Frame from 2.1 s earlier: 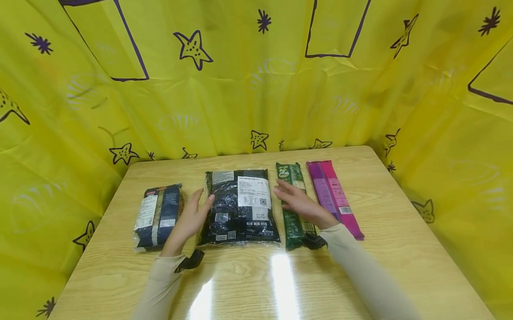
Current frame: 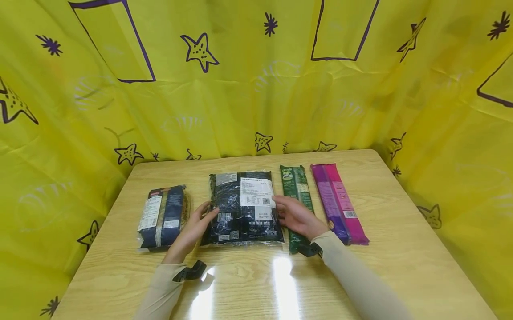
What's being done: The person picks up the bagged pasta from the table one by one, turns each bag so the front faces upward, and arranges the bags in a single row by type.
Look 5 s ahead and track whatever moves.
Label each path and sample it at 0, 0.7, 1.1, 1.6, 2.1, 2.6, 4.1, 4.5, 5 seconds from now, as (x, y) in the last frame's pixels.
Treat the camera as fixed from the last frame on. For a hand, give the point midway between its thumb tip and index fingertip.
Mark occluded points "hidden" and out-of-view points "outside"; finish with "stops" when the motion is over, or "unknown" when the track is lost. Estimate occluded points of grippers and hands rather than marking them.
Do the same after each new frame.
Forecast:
large black and clear pasta bag: (243, 208) (243, 210) (242, 209) (243, 209) (243, 209) (244, 208) (253, 205) (258, 204) (264, 202)
right hand: (274, 200) (272, 202) (271, 200) (277, 198) (277, 199) (278, 199) (286, 191) (290, 187) (296, 185)

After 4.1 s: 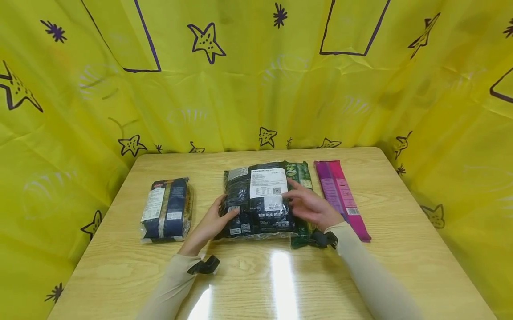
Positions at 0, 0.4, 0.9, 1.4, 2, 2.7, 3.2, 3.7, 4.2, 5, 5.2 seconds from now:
large black and clear pasta bag: (256, 200) (262, 199) (268, 197) (276, 196) (281, 194) (288, 191) (280, 189) (263, 186) (253, 187) (249, 188) (249, 188)
left hand: (235, 202) (240, 201) (247, 200) (254, 201) (261, 202) (270, 203) (264, 204) (249, 204) (239, 178) (235, 181) (234, 181)
right hand: (290, 187) (294, 183) (300, 182) (306, 178) (307, 174) (309, 166) (292, 166) (269, 169) (260, 175) (282, 182) (280, 186)

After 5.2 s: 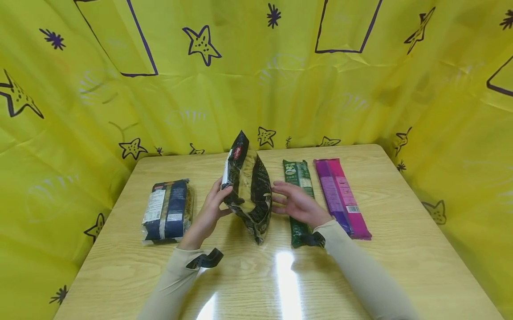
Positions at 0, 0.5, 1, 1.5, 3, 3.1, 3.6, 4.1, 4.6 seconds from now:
left hand: (232, 181) (231, 181) (226, 182) (222, 186) (223, 201) (223, 202) (226, 203) (226, 204) (229, 209)
right hand: (278, 185) (276, 190) (270, 192) (270, 192) (275, 187) (276, 187) (280, 185) stops

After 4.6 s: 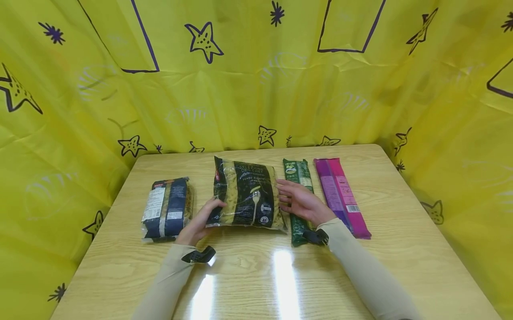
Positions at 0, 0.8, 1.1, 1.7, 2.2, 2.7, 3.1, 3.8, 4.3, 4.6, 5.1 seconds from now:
left hand: (230, 207) (221, 204) (218, 206) (227, 194) (237, 199) (236, 192) unknown
right hand: (282, 184) (281, 185) (281, 187) (277, 187) (271, 192) (270, 185) (270, 183) (307, 177) (321, 192) (322, 199) (323, 201)

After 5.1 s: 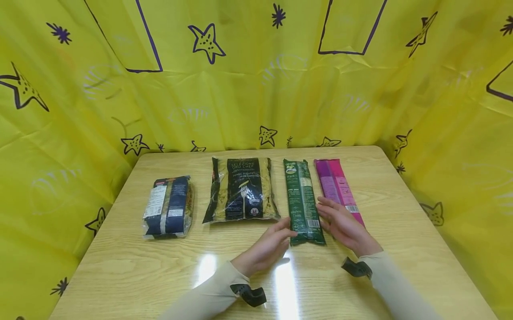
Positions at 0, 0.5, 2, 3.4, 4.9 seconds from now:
left hand: (299, 226) (296, 226) (298, 225) (309, 221) (303, 221)
right hand: (323, 201) (324, 202) (322, 201) (329, 199) (310, 200)

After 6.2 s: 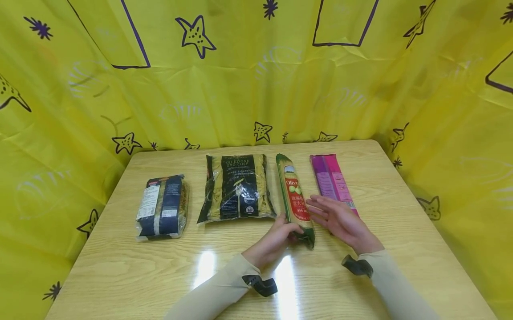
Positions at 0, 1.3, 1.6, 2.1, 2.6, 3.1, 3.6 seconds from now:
green spaghetti packet: (293, 197) (293, 200) (296, 200) (299, 201) (300, 198) (299, 193) (298, 187)
left hand: (307, 221) (307, 222) (304, 223) (302, 226) (303, 220) (296, 213) (301, 205)
right hand: (318, 198) (314, 201) (315, 199) (316, 200) (318, 197) (313, 192) (313, 185)

